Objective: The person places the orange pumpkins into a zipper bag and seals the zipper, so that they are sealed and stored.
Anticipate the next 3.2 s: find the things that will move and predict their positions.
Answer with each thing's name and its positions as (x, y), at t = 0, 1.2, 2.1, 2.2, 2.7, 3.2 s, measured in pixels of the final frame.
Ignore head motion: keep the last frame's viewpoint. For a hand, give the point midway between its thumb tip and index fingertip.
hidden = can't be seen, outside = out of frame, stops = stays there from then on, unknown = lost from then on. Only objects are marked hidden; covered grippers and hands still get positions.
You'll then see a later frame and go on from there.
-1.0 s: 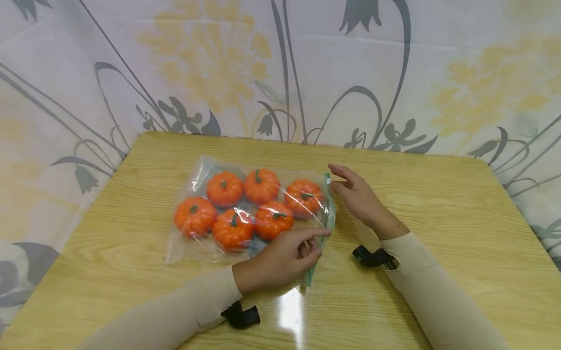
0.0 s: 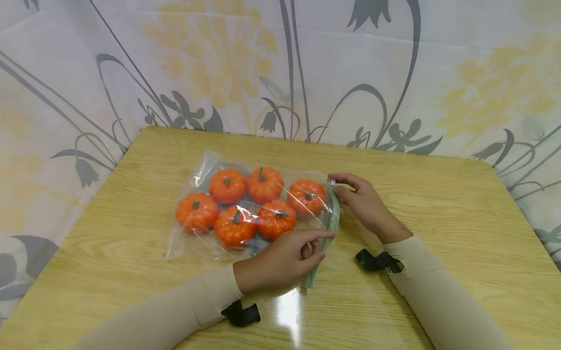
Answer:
left hand: (332, 244) (322, 175) (316, 177) (316, 175) (314, 164) (303, 151)
right hand: (332, 181) (335, 180) (330, 191) (329, 192) (325, 197) (319, 217)

